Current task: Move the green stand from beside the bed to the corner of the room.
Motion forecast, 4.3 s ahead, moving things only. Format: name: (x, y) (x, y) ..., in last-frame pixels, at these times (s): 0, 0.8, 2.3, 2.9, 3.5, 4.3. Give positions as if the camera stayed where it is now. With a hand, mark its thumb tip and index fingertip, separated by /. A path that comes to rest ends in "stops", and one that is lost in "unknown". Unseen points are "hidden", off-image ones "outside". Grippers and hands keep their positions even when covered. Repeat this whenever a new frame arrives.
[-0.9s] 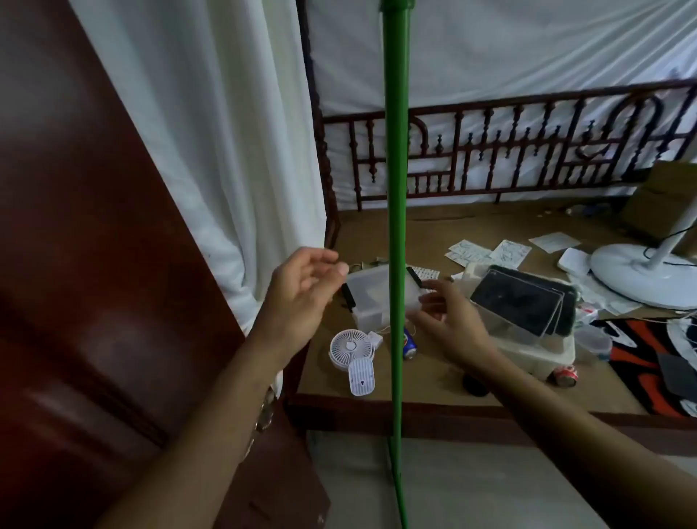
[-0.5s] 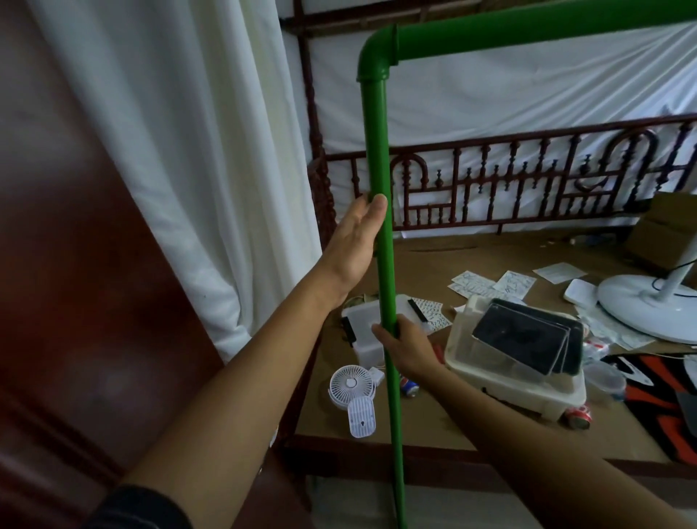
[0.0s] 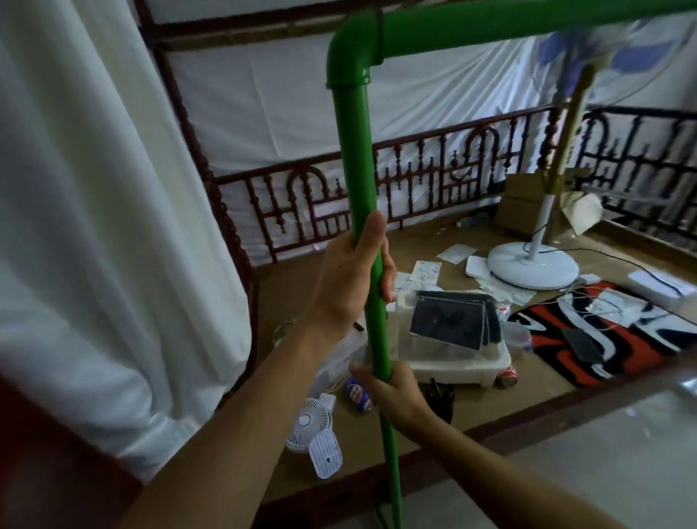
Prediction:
green pipe clothes stand: (371, 273) outside outside hidden hidden hidden
left hand: (385, 220)/(395, 263) outside outside unknown
right hand: (351, 368)/(364, 389) (666, 413)/(679, 444) outside outside unknown

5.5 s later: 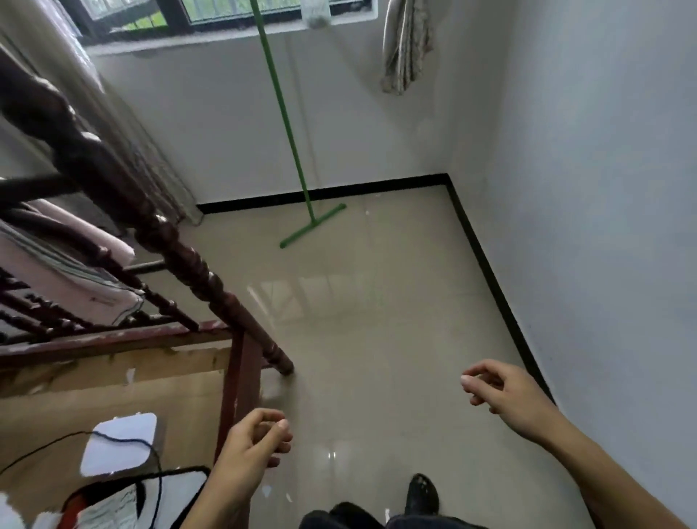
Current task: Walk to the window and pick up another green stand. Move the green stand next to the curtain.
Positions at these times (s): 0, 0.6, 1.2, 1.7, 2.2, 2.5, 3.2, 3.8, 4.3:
green pipe clothes stand: (285, 120) (285, 120) (285, 120) (285, 120) outside outside outside outside outside
left hand: (284, 426)/(288, 426) (261, 213)/(261, 215) (240, 98)/(243, 99) (227, 20)/(228, 20) outside outside outside outside outside
right hand: (462, 382)/(463, 386) (349, 193)/(350, 193) (310, 92)/(310, 91) (267, 53)/(272, 51) (258, 42)/(264, 46) (291, 35)/(295, 39) (372, 30)/(374, 35) (418, 16)/(422, 23) (429, 7)/(434, 10)

